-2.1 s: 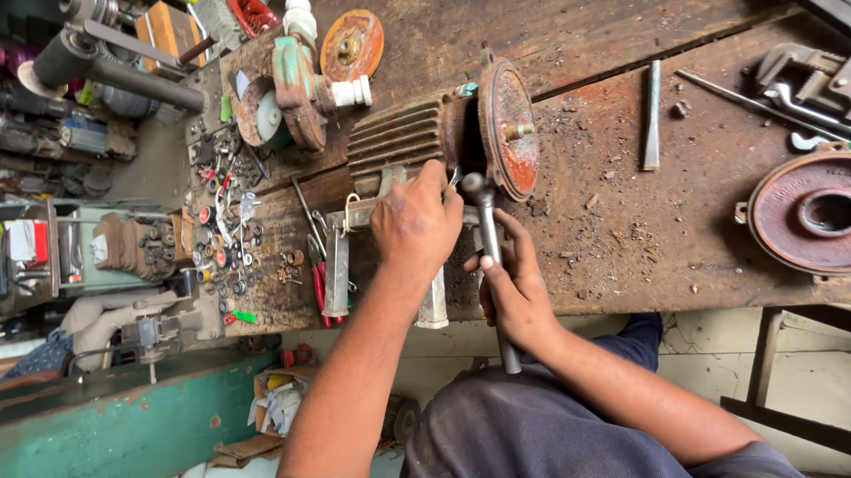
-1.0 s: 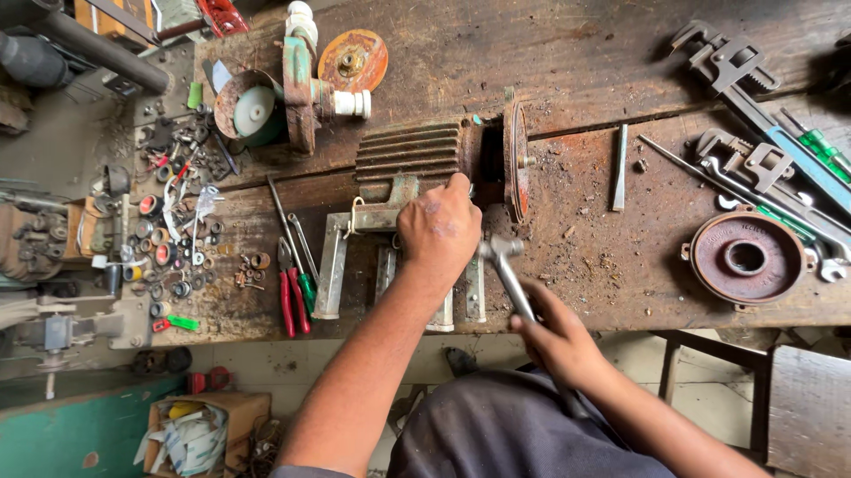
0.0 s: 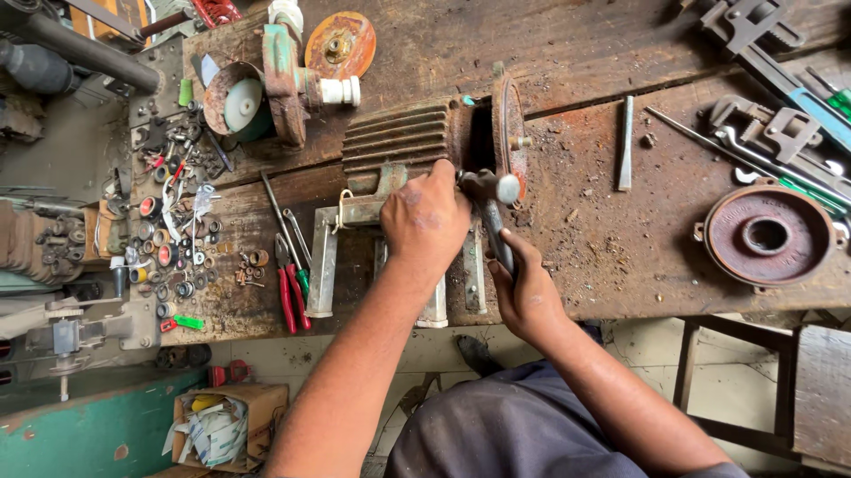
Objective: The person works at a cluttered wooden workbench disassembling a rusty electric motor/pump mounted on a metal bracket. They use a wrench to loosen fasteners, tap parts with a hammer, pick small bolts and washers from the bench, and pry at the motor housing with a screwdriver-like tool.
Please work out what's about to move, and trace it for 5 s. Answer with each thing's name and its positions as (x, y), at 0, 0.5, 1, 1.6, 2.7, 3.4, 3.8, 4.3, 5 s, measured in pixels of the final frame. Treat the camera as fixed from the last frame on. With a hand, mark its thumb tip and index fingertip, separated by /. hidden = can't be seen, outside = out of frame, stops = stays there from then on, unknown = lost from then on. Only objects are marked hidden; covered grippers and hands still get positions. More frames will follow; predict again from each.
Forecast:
metal ball-peen hammer: (497, 236) (515, 248) (607, 255) (598, 225) (603, 236) stops
rusty motor on metal bracket: (415, 173) (415, 170) (414, 167) (416, 172) (423, 189) (431, 201) stops
small steel spanner: (460, 177) hidden hidden hidden (491, 199) (479, 212) (484, 210) (487, 227) (472, 190)
left hand: (456, 195)/(445, 187) (454, 192)/(447, 187) (452, 205)/(456, 184) (480, 205)/(487, 199) (468, 175)/(491, 180) (483, 195)/(503, 199) (490, 197)/(511, 202) (497, 192)/(516, 202) (497, 193)/(514, 202)
right hand: (492, 262)/(507, 223) (510, 281)/(524, 243) (597, 297)/(623, 250) (577, 227)/(604, 194) (495, 228)/(495, 202) (471, 262)/(479, 227) (490, 251)/(489, 220) (476, 268)/(491, 224) (480, 203)/(479, 191)

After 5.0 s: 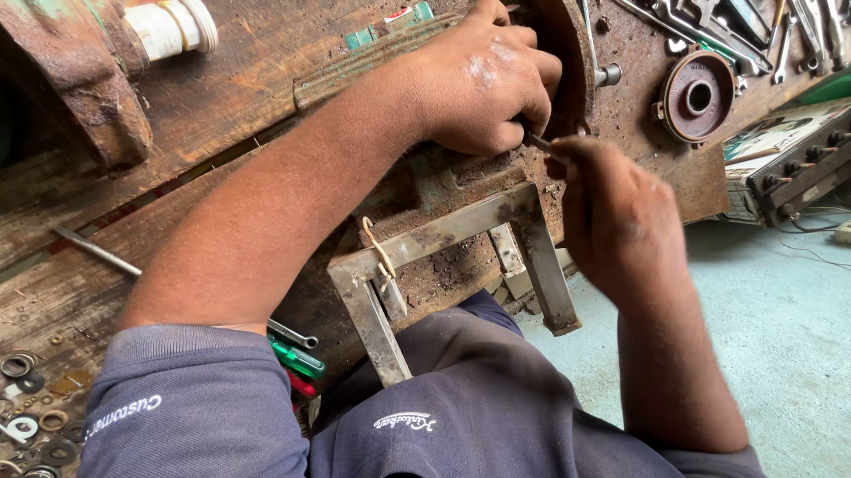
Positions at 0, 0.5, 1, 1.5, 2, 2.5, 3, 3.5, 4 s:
rusty motor on metal bracket: (432, 170) (434, 168) (443, 164) (441, 164) (433, 167) (431, 165) (419, 161) (417, 146) (417, 146)
small steel spanner: (545, 146) (549, 205) (534, 172) (528, 176) (531, 174) (547, 168) (619, 188) (653, 146) hidden
left hand: (509, 129)/(528, 134) (506, 124)/(528, 125) (505, 111)/(527, 101) (506, 109)/(531, 93) (499, 105)/(521, 94) (507, 119)/(510, 90) (481, 107)/(466, 117) (450, 128)/(450, 131) (452, 265)/(422, 260)
right hand: (568, 161)/(562, 145) (556, 215)/(558, 198) (558, 199)/(555, 185) (553, 201)/(544, 187) (553, 194)/(548, 183) (565, 193)/(564, 175) (628, 201)/(632, 190) (658, 156)/(662, 142) (718, 107)/(720, 86)

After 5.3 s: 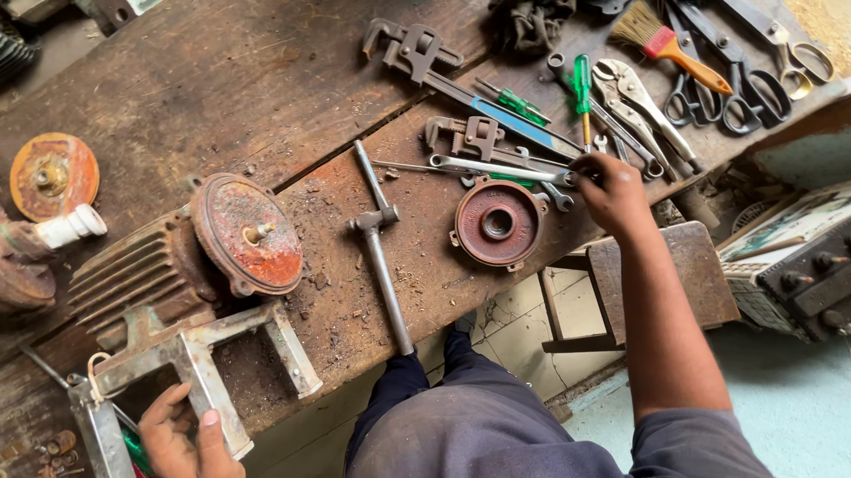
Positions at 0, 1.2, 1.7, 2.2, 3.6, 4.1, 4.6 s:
rusty motor on metal bracket: (173, 305) (173, 305) (173, 305) (173, 305) (208, 293) (209, 296) (194, 299)
steel double ring spanner: (37, 423) (37, 423) outside outside (254, 329) (266, 312) (294, 367)
long green-handled screwdriver: (93, 405) (93, 405) (93, 405) (73, 411) (117, 369) stops
left hand: (209, 412)/(180, 393) outside outside/(146, 462) (173, 477)/(152, 450) (218, 274)/(218, 235) (220, 273)/(222, 234) (182, 279)/(185, 255)
right hand: (564, 167)/(565, 155) (273, 451)/(273, 432) (67, 477)/(54, 452) (231, 476)/(231, 451) (321, 380)/(314, 329) (306, 309)/(297, 279) (323, 384)/(332, 353)

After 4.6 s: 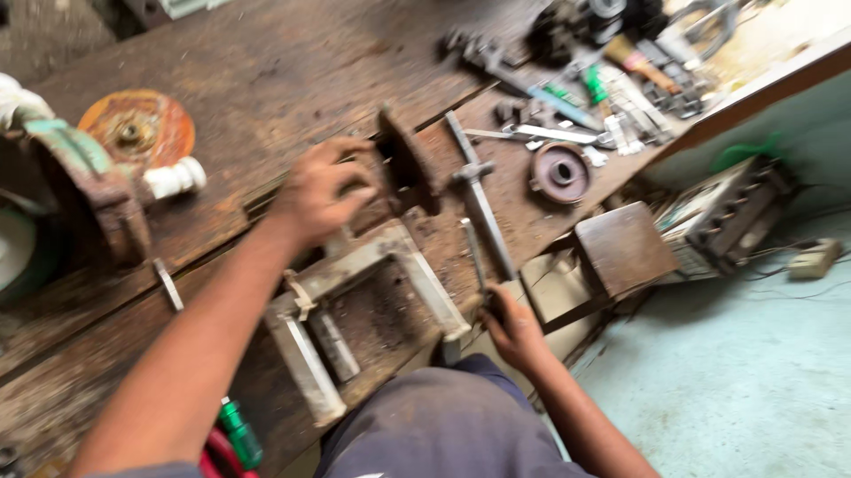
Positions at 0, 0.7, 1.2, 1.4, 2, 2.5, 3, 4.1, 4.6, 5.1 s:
steel double ring spanner: (477, 266) (514, 390) outside (260, 403) hidden hidden hidden hidden hidden (286, 438)
left hand: (374, 196)/(371, 178) (507, 373)/(509, 363) (315, 438)/(286, 437) (271, 388)/(250, 382) (389, 397)/(388, 394) (397, 348)/(387, 342) (385, 336)/(374, 327) (441, 347)/(443, 333) (444, 369)/(445, 353) (416, 357)/(413, 346)
right hand: (468, 303)/(471, 276) (552, 423)/(525, 397) (493, 383)/(482, 370) (466, 395)/(454, 384) (397, 366)/(396, 360) (408, 363)/(401, 348) (372, 307)/(371, 289) (461, 354)/(456, 349) (471, 367)/(465, 363) (443, 348)/(437, 340)

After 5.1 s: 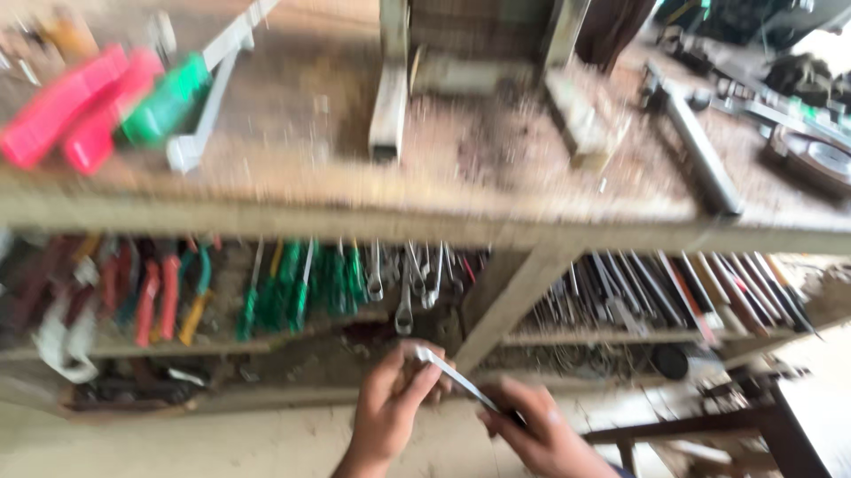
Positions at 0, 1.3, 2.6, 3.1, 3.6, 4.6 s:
rusty motor on metal bracket: (492, 46) (492, 46) (508, 64) (509, 57) (509, 45) (498, 19)
slim steel double ring spanner: (463, 382) (632, 74) outside (681, 2) (682, 4) (618, 103)
left hand: (444, 365)/(449, 347) outside (591, 38)/(609, 57) (592, 44)/(609, 58) (595, 37)/(613, 54) (572, 26)/(587, 46)
right hand: (483, 416)/(479, 400) (638, 105)/(628, 75) outside (738, 9)/outside (725, 10)/(696, 9) (607, 71)/(589, 92)

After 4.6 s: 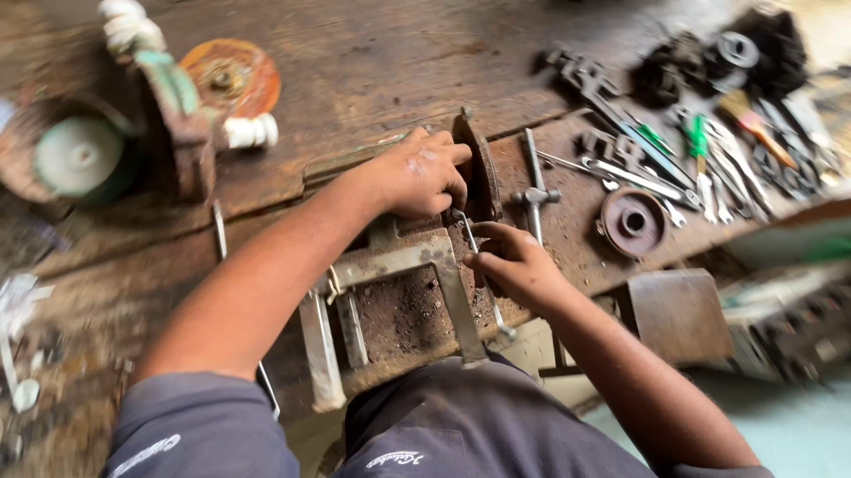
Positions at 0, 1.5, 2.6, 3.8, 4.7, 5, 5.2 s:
metal ball-peen hammer: (536, 226) (536, 226) (555, 260) (509, 261) (519, 283) (507, 284) (514, 273)
rusty motor on metal bracket: (392, 226) (414, 217) stops
slim steel double ring spanner: (480, 268) (450, 277) (431, 265) (422, 270) (436, 240) stops
left hand: (445, 202)/(460, 204) (460, 325)/(449, 340) (436, 307)/(428, 308) (432, 304)/(419, 305) (445, 284)/(426, 264) (446, 285)/(437, 269) (443, 288)/(429, 269)
right hand: (469, 259)/(467, 231) (451, 252)/(453, 268) (541, 242)/(508, 230) (481, 247)/(462, 253) (490, 289)/(484, 280) (494, 293)/(480, 286) (496, 297)/(489, 276)

